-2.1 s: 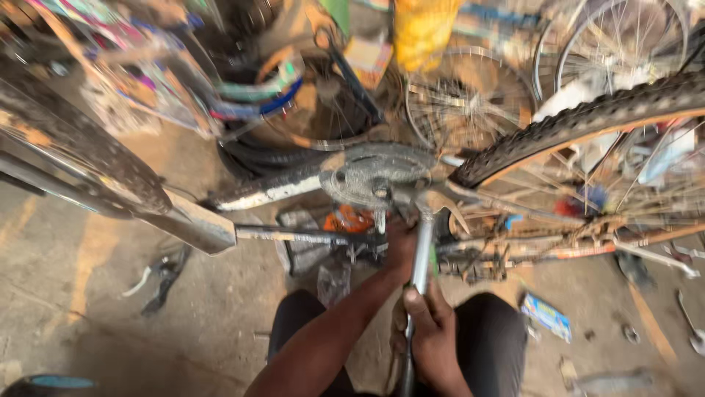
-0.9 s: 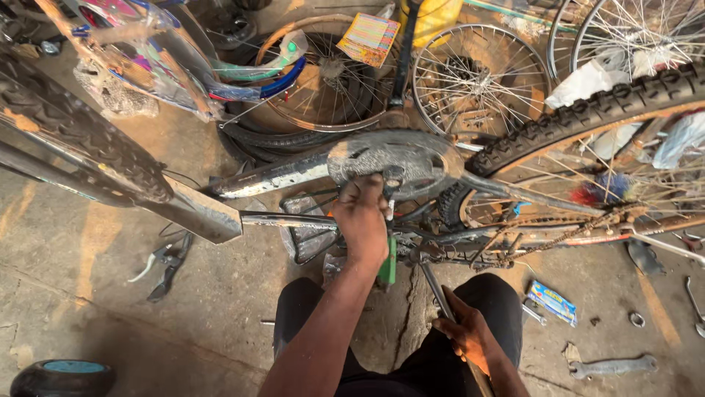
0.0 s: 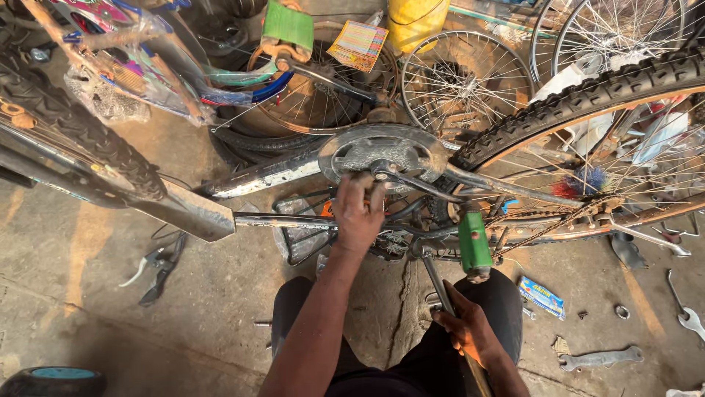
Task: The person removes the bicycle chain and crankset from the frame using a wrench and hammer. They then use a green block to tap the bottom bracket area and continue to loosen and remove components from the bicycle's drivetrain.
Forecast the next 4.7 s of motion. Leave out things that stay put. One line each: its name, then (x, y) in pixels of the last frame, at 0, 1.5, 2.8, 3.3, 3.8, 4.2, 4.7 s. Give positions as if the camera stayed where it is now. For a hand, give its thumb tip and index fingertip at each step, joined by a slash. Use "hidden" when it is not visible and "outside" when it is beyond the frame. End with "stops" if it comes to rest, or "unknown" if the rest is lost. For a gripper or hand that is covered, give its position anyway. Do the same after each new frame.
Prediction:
claw hammer with steel handle: (445, 303) (536, 294) (458, 267) (463, 259) (445, 241) (449, 232) (473, 228)
chainring crank with green pedal: (383, 165) (395, 159) (381, 158) (381, 163) (375, 157) stops
black crank arm with green pedal: (328, 82) (333, 116) (427, 123) (423, 124) (425, 117) stops
left hand: (383, 183)/(370, 181) (387, 157)/(375, 129) (380, 162)/(349, 157) (363, 165)/(369, 146) (364, 150)/(329, 132) (368, 147)/(333, 133) (374, 146)/(346, 135)
right hand: (434, 315)/(446, 282) (519, 295)/(544, 250) (441, 293)/(463, 238) (452, 287)/(468, 230) (436, 271)/(450, 213) (443, 265)/(453, 210) (465, 267)/(479, 216)

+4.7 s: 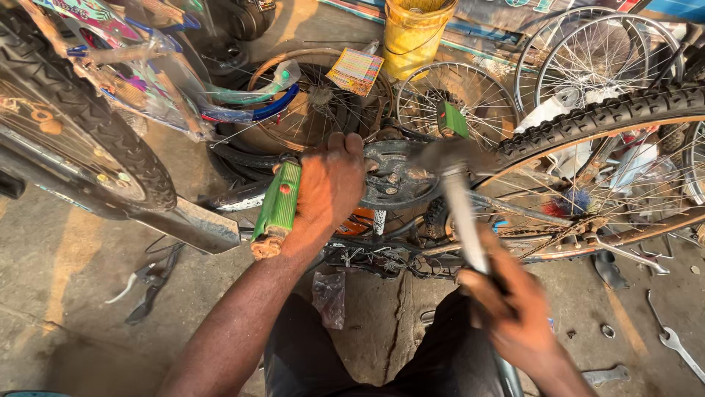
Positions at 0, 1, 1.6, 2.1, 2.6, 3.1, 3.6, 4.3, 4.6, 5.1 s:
claw hammer with steel handle: (471, 245) (569, 345) (511, 241) (447, 238) (616, 245) (500, 275) (493, 329) (461, 336) stops
chainring crank with green pedal: (382, 174) (386, 177) (386, 176) (385, 177) (385, 178) (390, 180) (351, 158) (319, 173) (322, 192) (342, 206)
black crank arm with green pedal: (427, 137) (427, 137) (427, 137) (427, 137) (427, 137) (425, 139) hidden hidden hidden (436, 114)
small silver open-ended wrench: (517, 326) (517, 326) (517, 326) (517, 326) (517, 326) (517, 326) (517, 326) (517, 326) (506, 308) (504, 308)
left hand: (377, 165)/(350, 153) (360, 163)/(355, 156) (354, 160)/(351, 154) (348, 170)/(349, 160) (349, 166)/(348, 157) (397, 155)/(391, 145) (354, 173)/(346, 177) (307, 203)/(300, 191) (321, 218)/(308, 198) (306, 231)/(285, 217)
right hand: (464, 283)/(477, 233) (561, 310)/(641, 289) (494, 277)/(524, 230) (444, 272)/(453, 230) (562, 282)/(608, 238) (490, 297)/(509, 253) (483, 339)/(504, 312) (464, 338)/(469, 334) (493, 326)/(493, 304) (491, 309)/(493, 304)

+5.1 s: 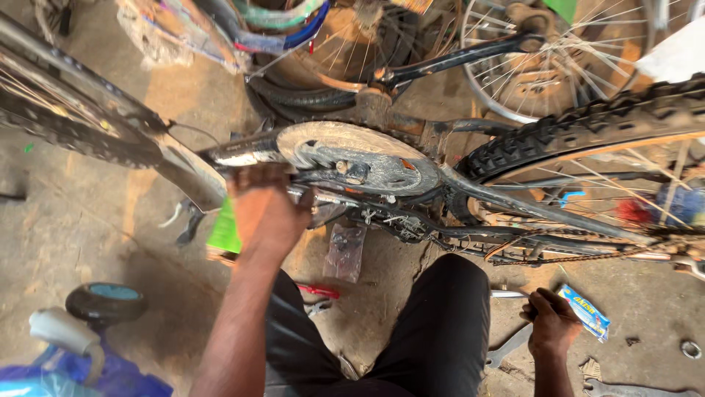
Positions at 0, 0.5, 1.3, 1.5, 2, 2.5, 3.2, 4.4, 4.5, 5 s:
chainring crank with green pedal: (352, 165) (378, 152) (428, 155) (435, 167) (447, 178) (433, 173) (417, 166) (407, 153) (403, 152) (416, 149)
black crank arm with green pedal: (457, 60) (357, 19) (430, 44) (430, 44) (430, 44) (430, 44) (423, 68) hidden hidden (409, 94)
small silver open-ended wrench: (538, 303) (434, 294) (303, 203) (312, 196) (382, 204) (304, 199) (394, 191) hidden hidden hidden
left hand: (310, 190)/(287, 174) (417, 189)/(412, 190) (361, 195)/(362, 185) (360, 209)/(363, 199) (361, 206)/(373, 191) (353, 201)/(360, 179) (303, 171)/(321, 174) (381, 147)/(392, 118) (384, 153)/(387, 124) (354, 163)/(355, 118)
right hand: (534, 291)/(538, 285) (442, 297)/(434, 281) (371, 199)/(376, 194) (377, 199)/(382, 200) (454, 231)/(455, 216) (386, 211)/(386, 206) (461, 196)/(465, 200) (397, 214)/(409, 200) (392, 220)/(400, 206) (413, 208)/(427, 185)

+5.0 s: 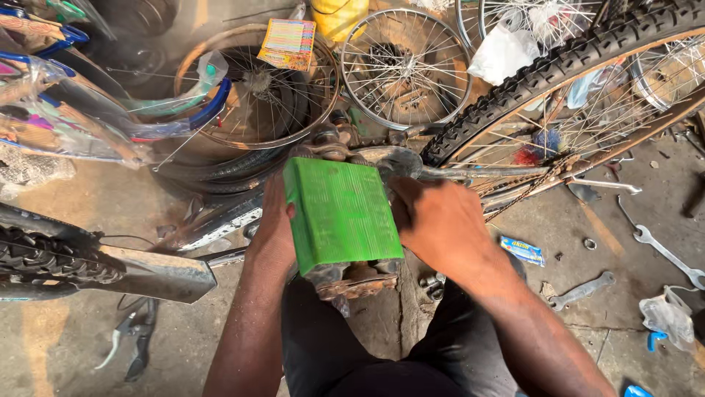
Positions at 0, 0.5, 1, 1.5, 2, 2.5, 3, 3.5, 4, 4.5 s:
chainring crank with green pedal: (369, 168) (364, 173) (366, 180) (368, 171) (371, 175) (367, 170) (370, 166) (365, 175) (369, 176) (345, 172)
black crank arm with green pedal: (358, 124) (354, 123) (354, 123) (354, 123) (354, 123) (354, 123) (348, 125) (302, 143) (304, 139) hidden
small silver open-ended wrench: hidden hidden (384, 212) (384, 204) (385, 194) (385, 184) (389, 186) (366, 220) (407, 211) (480, 220)
left hand: (322, 199)/(308, 161) (277, 213)/(300, 195) (262, 232)/(287, 216) (305, 188)/(321, 170) (292, 199)/(313, 171) (281, 197)/(298, 196) (329, 175)/(319, 150) (385, 151)/(398, 124) (362, 154)/(383, 135) (298, 175)/(285, 151)
right hand: (394, 211)/(395, 190) (397, 224)/(388, 187) (391, 229)/(392, 216) (397, 198)/(402, 189) (378, 227)/(388, 199) (366, 183)/(373, 202) (371, 182)/(368, 187) (369, 193)/(363, 189) (400, 190)/(391, 195) (466, 206)/(460, 205)

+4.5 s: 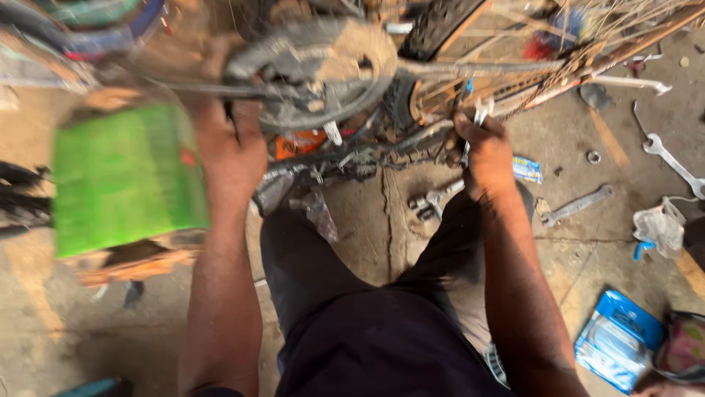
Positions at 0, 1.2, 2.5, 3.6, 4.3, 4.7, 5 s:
claw hammer with steel handle: (449, 192) (437, 227) (454, 95) (459, 156) (370, 250) stops
chainring crank with green pedal: (308, 79) (313, 97) (324, 85) (336, 92) (345, 97) stops
black crank arm with green pedal: hidden (332, 7) (332, 7) outside outside outside outside
small silver open-ended wrench: (474, 135) (380, 217) stops
left hand: (250, 86)/(227, 53) (249, 106)/(235, 80) (265, 100)/(250, 56) (314, 139)/(304, 126) (384, 169)/(357, 146) (415, 151)/(391, 139) (398, 153)/(370, 136)
right hand: (460, 119)/(453, 119) (426, 233)/(431, 231) (458, 119)/(457, 88) (448, 172)/(439, 144) (402, 122)/(402, 136) (362, 94)/(372, 110) (381, 92)/(384, 118)

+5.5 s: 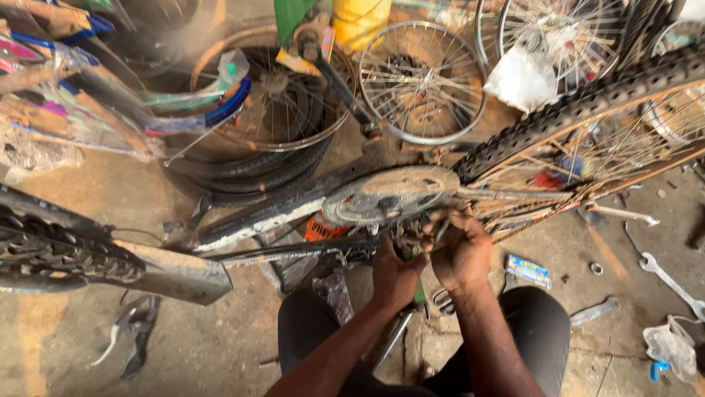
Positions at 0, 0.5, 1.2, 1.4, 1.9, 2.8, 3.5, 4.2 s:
chainring crank with green pedal: (390, 198) (387, 198) (387, 192) (388, 194) (395, 202) (400, 214) (390, 311) (375, 322)
black crank arm with green pedal: (339, 88) (310, 125) (317, 128) (321, 132) (321, 136) (324, 137) (331, 139) (321, 135)
left hand: (427, 255)/(403, 232) (312, 231)/(318, 230) (351, 133)/(342, 144) (359, 138)/(354, 145) (355, 136)/(352, 153) (358, 142)/(354, 159) (357, 144)/(358, 152) (354, 139)/(346, 151)
right hand: (457, 214)/(451, 209) (391, 216)/(404, 209) (399, 230)/(405, 220) (342, 253)/(339, 249) (445, 235)/(450, 229) (355, 264)/(354, 257) (422, 303)/(419, 291) (420, 291)/(413, 291)

